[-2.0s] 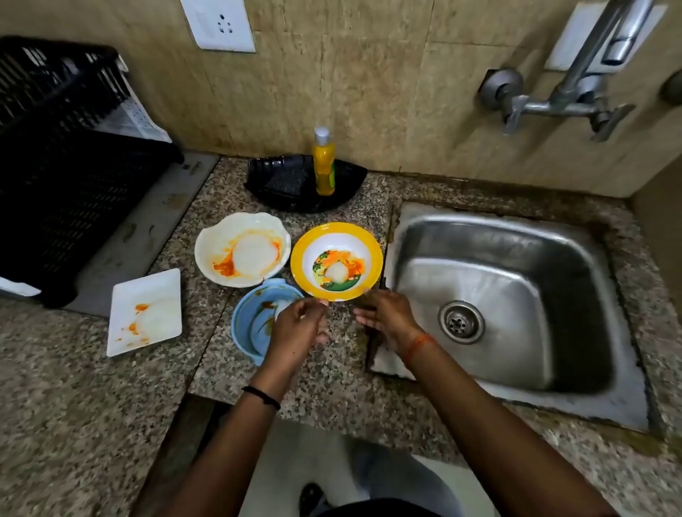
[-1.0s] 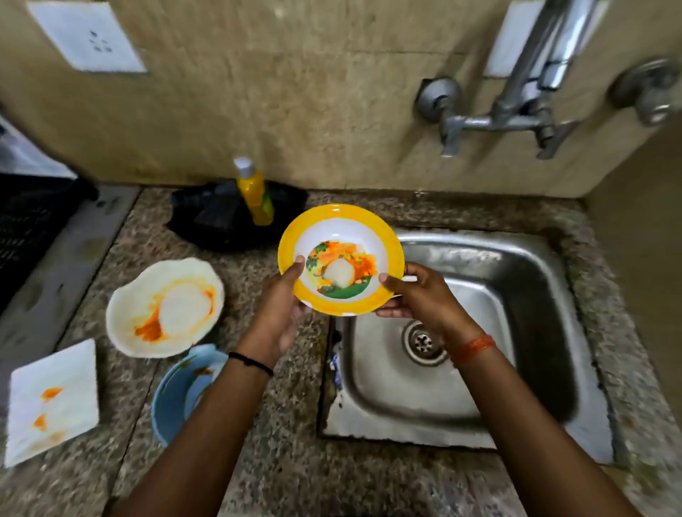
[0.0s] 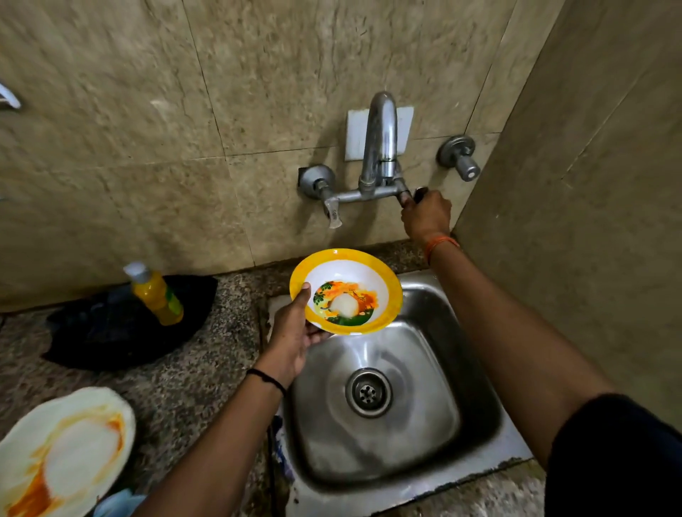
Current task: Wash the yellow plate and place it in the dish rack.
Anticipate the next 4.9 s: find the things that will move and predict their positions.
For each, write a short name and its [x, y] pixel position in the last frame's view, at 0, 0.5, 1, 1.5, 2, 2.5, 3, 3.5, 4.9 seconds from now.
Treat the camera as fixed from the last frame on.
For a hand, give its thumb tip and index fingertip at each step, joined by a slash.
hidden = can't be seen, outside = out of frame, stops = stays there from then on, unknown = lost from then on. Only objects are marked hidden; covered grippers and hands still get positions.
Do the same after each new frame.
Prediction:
yellow-rimmed plate with cartoon print: [345, 291] [365, 285] [373, 290] [379, 290] [375, 288] [380, 291] [378, 276] [364, 277] [365, 279]
left hand: [310, 285]/[322, 293] [322, 279]/[334, 285] [327, 289]/[344, 294] [332, 289]/[348, 293] [324, 283]/[339, 290] [332, 284]/[337, 289] [341, 291]/[341, 290] [328, 291]/[326, 288] [315, 293]/[320, 292]
right hand: [405, 195]/[407, 206] [406, 199]/[409, 203] [375, 340]/[356, 311] [381, 333]/[376, 291] [366, 316]/[365, 295] [370, 319]/[371, 288] [367, 298]/[367, 264] [375, 327]/[372, 311] [388, 292]/[381, 290]

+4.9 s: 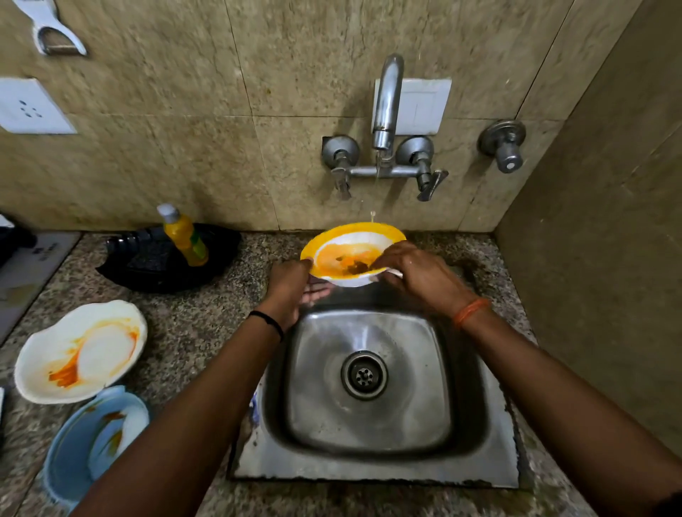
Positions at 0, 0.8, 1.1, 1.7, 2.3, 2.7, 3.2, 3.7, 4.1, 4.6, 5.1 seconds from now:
yellow-rimmed plate with cartoon print: [353, 255] [380, 242] [384, 234] [376, 268] [366, 291] [372, 285] [380, 301] [370, 309] [364, 309] [375, 315] [372, 309]
left hand: [310, 261]/[318, 262] [366, 224]/[367, 221] [370, 225]/[375, 215] [372, 295]/[374, 281] [335, 289]/[333, 285] [332, 290]/[331, 286] [342, 305]/[337, 302] [330, 316]/[326, 311] [324, 320]/[319, 317] [335, 326]/[329, 321] [332, 323]/[330, 317]
right hand: [378, 273]/[374, 270] [428, 162]/[436, 185] [440, 169]/[423, 188] [406, 279]/[398, 277] [385, 296]/[396, 256] [364, 313]/[360, 296] [377, 287]/[385, 295] [354, 339]/[353, 335] [355, 377]/[352, 338] [381, 363]/[369, 316] [394, 351]/[385, 335]

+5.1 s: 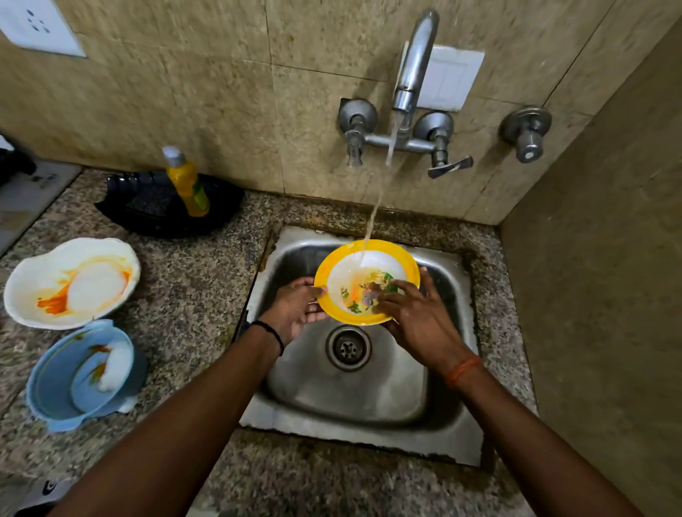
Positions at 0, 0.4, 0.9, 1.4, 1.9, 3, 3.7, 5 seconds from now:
yellow-rimmed plate with cartoon print: [367, 281] [367, 278] [355, 275] [350, 274] [347, 259] [345, 244] [366, 271] [367, 232]
left hand: [325, 290]/[324, 283] [350, 237]/[351, 249] [350, 239]/[364, 225] [335, 248]/[341, 246] [324, 241]/[332, 233] [328, 232]/[337, 227] [341, 245]/[350, 241] [335, 241]/[346, 248]
right hand: [382, 324]/[375, 308] [369, 281]/[372, 290] [355, 249]/[356, 257] [351, 259]/[354, 260] [360, 243]/[361, 245] [364, 234]/[382, 221] [387, 234]/[374, 249] [336, 253]/[338, 221]

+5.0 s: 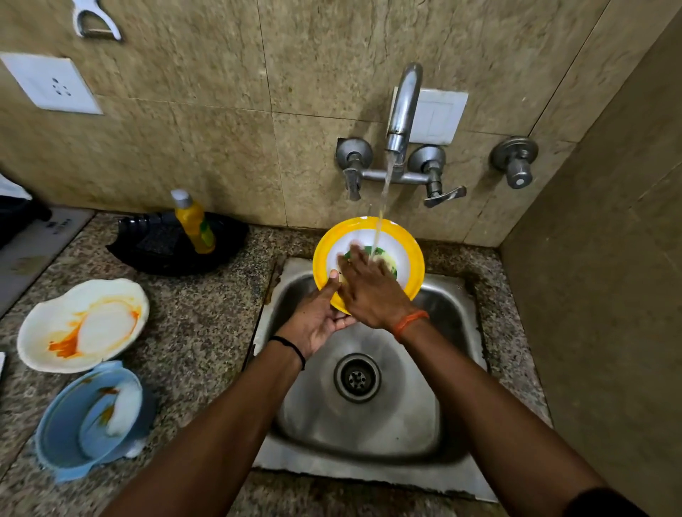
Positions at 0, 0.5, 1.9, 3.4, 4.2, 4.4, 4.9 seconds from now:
yellow-rimmed plate with cartoon print: [369, 262] [374, 284] [324, 259] outside outside outside outside
left hand: [338, 272]/[349, 278] [356, 260]/[349, 284] [285, 257]/[291, 260] outside outside outside outside
right hand: [339, 283]/[340, 252] [408, 265]/[401, 261] [361, 262]/[359, 272] outside outside outside outside

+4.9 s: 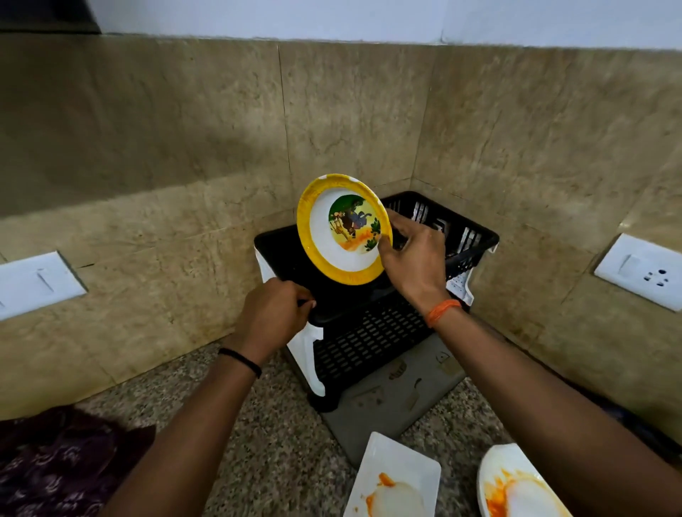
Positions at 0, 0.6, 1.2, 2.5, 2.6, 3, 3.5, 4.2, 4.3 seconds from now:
yellow-rimmed plate with cartoon print: [344, 229] [387, 250] [431, 355] [355, 336] [354, 336] [354, 337] [372, 327] [372, 330] [379, 326]
left hand: [312, 298]/[314, 296] [338, 316]/[342, 301] [346, 360]/[342, 323] [340, 349]/[340, 336] [340, 347]/[339, 337] [341, 348]/[339, 342] [346, 345]/[341, 341] [345, 342]/[344, 320] [345, 340]/[344, 319]
right hand: [383, 233]/[380, 208] [429, 270]/[431, 246] [471, 386]/[476, 366] [373, 321]/[377, 327] [369, 322]/[373, 330] [370, 322]/[377, 322] [387, 324]/[398, 320] [384, 336]/[388, 332] [389, 327]/[390, 324]

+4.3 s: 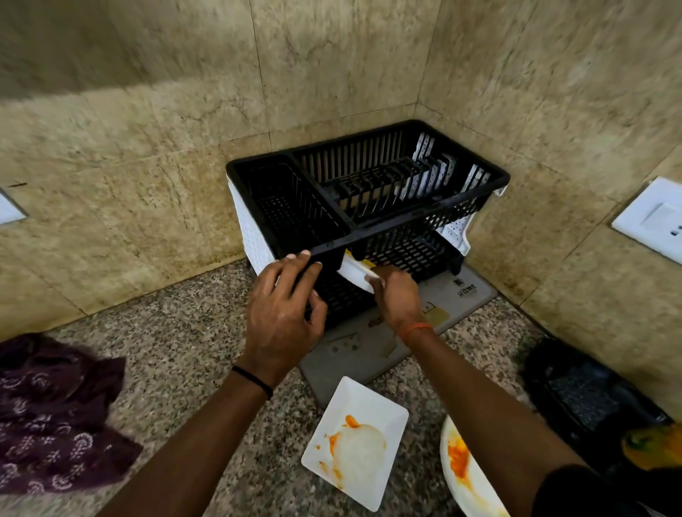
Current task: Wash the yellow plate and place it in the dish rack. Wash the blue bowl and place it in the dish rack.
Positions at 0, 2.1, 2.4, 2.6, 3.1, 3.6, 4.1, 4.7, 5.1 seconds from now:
yellow-rimmed plate with cartoon print: [359, 272] hidden [331, 281] [331, 283] [318, 285] [318, 285] [318, 285] [318, 285] hidden
left hand: [310, 285]/[311, 261] [311, 285]/[312, 267] [311, 286]/[312, 267] [309, 288]/[311, 269] [434, 367]/[434, 350] outside outside outside outside

